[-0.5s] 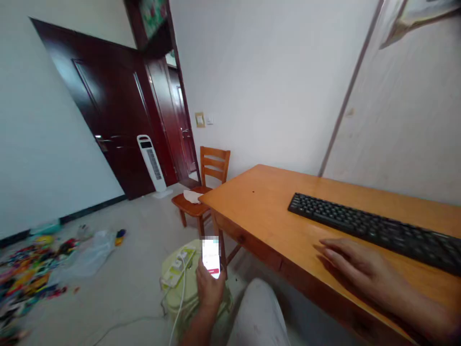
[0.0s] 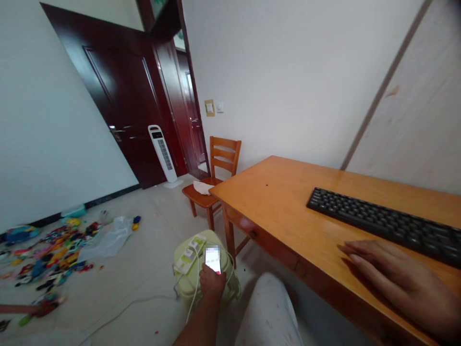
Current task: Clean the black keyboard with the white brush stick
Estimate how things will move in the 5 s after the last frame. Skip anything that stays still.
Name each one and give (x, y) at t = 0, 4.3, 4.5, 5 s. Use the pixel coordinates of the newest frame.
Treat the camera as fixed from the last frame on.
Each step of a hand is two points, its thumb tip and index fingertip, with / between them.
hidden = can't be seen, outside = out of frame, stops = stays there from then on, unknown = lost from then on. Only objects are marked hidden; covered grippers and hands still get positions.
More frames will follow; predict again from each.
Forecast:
smartphone: (212, 259) (233, 244) stops
left hand: (221, 273)/(207, 265) (247, 255)/(242, 249) (249, 247)/(247, 243) (287, 195)/(278, 183)
right hand: (357, 267)/(346, 252) (358, 262)/(349, 246) (358, 262)/(350, 245) (367, 244)/(354, 232)

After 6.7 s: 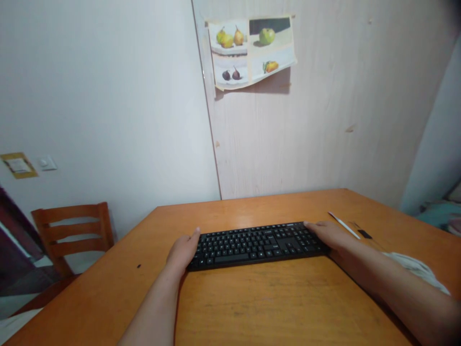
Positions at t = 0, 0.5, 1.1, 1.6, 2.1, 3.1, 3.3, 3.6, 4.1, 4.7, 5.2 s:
black keyboard: (258, 244) (256, 236) (250, 225) (250, 219) (250, 218) (252, 224) (254, 233) (254, 237) (254, 231) (259, 235) (257, 235)
left hand: (201, 231)/(198, 248) (198, 223)/(203, 235) (192, 220)/(197, 224) (194, 218)/(196, 222) (191, 218)/(193, 221) (190, 218)/(192, 222) (194, 221)/(192, 226) (196, 231)/(194, 232) (193, 234)/(190, 237) (198, 236)/(195, 240) (196, 239)/(194, 243)

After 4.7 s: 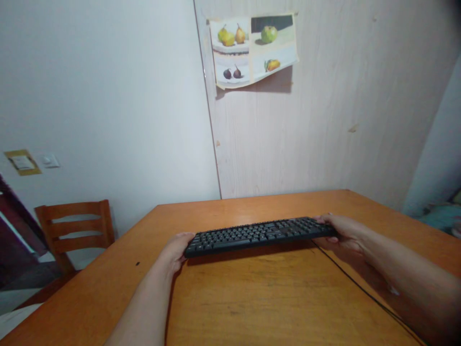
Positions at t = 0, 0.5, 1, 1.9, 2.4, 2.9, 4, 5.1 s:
black keyboard: (258, 235) (256, 235) (257, 232) (252, 224) (255, 233) (255, 244) stops
left hand: (197, 235)/(194, 239) (195, 238)/(193, 242) (195, 228)/(196, 230) (189, 221)/(189, 225) (193, 229)/(192, 235) (197, 243)/(191, 244) (228, 239)/(218, 219) (259, 283)/(252, 242)

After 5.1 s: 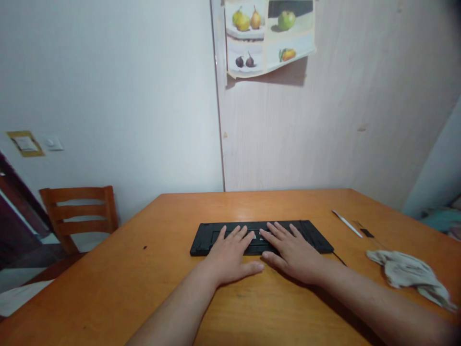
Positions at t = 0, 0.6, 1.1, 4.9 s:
black keyboard: (261, 236) (261, 236) (261, 236) (262, 225)
left hand: (264, 269)/(257, 232) (220, 221)/(206, 209) (230, 226)/(214, 208) (199, 208)/(204, 215)
right hand: (264, 255)/(261, 231) (287, 219)/(292, 201) (281, 228)/(285, 209) (322, 233)/(312, 224)

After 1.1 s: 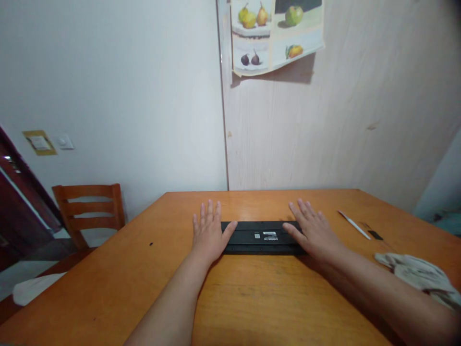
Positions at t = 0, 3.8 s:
black keyboard: (261, 237) (266, 225)
left hand: (234, 225)/(218, 207) (204, 207)/(208, 214)
right hand: (286, 228)/(290, 209) (327, 233)/(317, 224)

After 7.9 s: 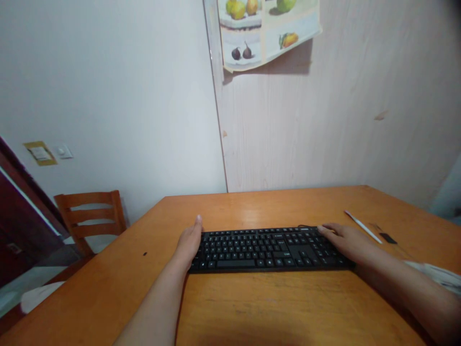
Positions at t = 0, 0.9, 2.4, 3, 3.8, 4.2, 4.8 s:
black keyboard: (265, 249) (257, 254) stops
white brush stick: (364, 227) (363, 225) (361, 196) (262, 224) (229, 220) (221, 221) (214, 223)
right hand: (319, 228)/(318, 231) (360, 212)/(360, 219) (374, 200)/(365, 196) (271, 217)/(277, 219) (227, 214)/(232, 221) (217, 216)/(223, 222) (211, 220)/(213, 226)

